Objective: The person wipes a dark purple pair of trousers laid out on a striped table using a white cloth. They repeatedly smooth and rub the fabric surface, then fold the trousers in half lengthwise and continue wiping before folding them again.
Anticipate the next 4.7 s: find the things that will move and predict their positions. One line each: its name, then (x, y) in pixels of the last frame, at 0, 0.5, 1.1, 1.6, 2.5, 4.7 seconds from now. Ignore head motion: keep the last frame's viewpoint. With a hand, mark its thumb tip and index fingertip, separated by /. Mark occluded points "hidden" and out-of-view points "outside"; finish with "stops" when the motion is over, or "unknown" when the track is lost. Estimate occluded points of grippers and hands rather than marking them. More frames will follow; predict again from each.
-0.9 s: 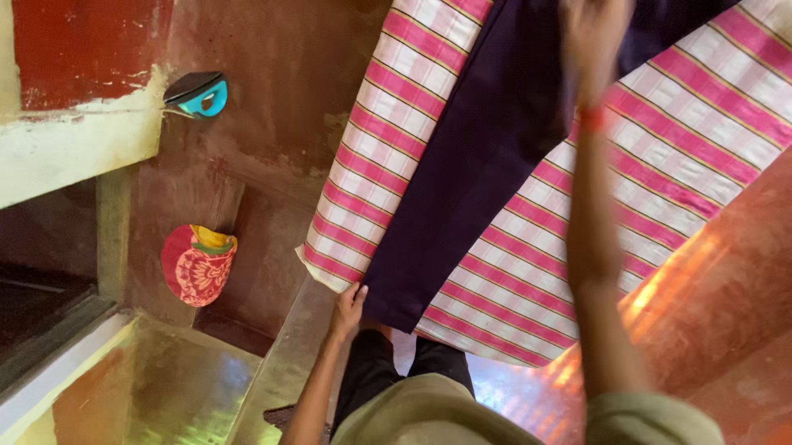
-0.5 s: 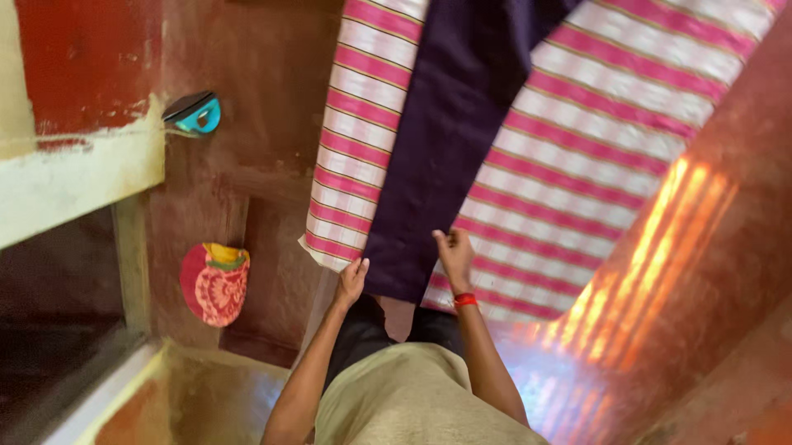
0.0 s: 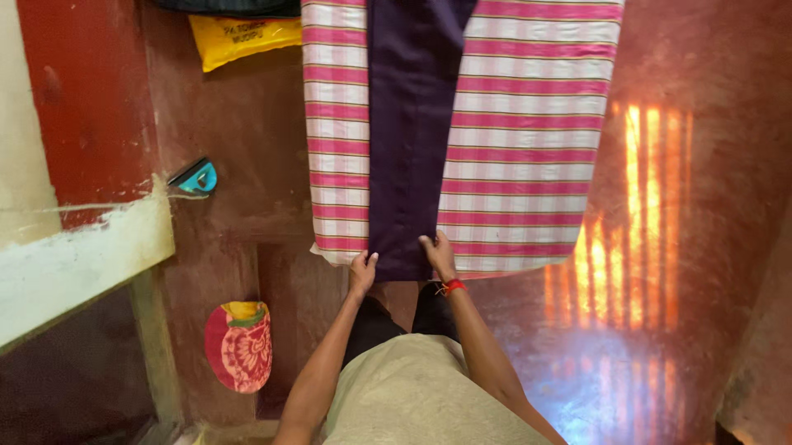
dark purple trousers: (411, 124) (434, 128) (440, 120) (435, 90) (388, 93) hidden
left hand: (378, 250)/(375, 254) (400, 264)/(386, 259) (403, 264)/(393, 261) (400, 243)/(399, 241) outside unknown
right hand: (419, 237)/(424, 232) (430, 267)/(433, 247) (440, 263)/(442, 256) (434, 234)/(445, 236) outside unknown

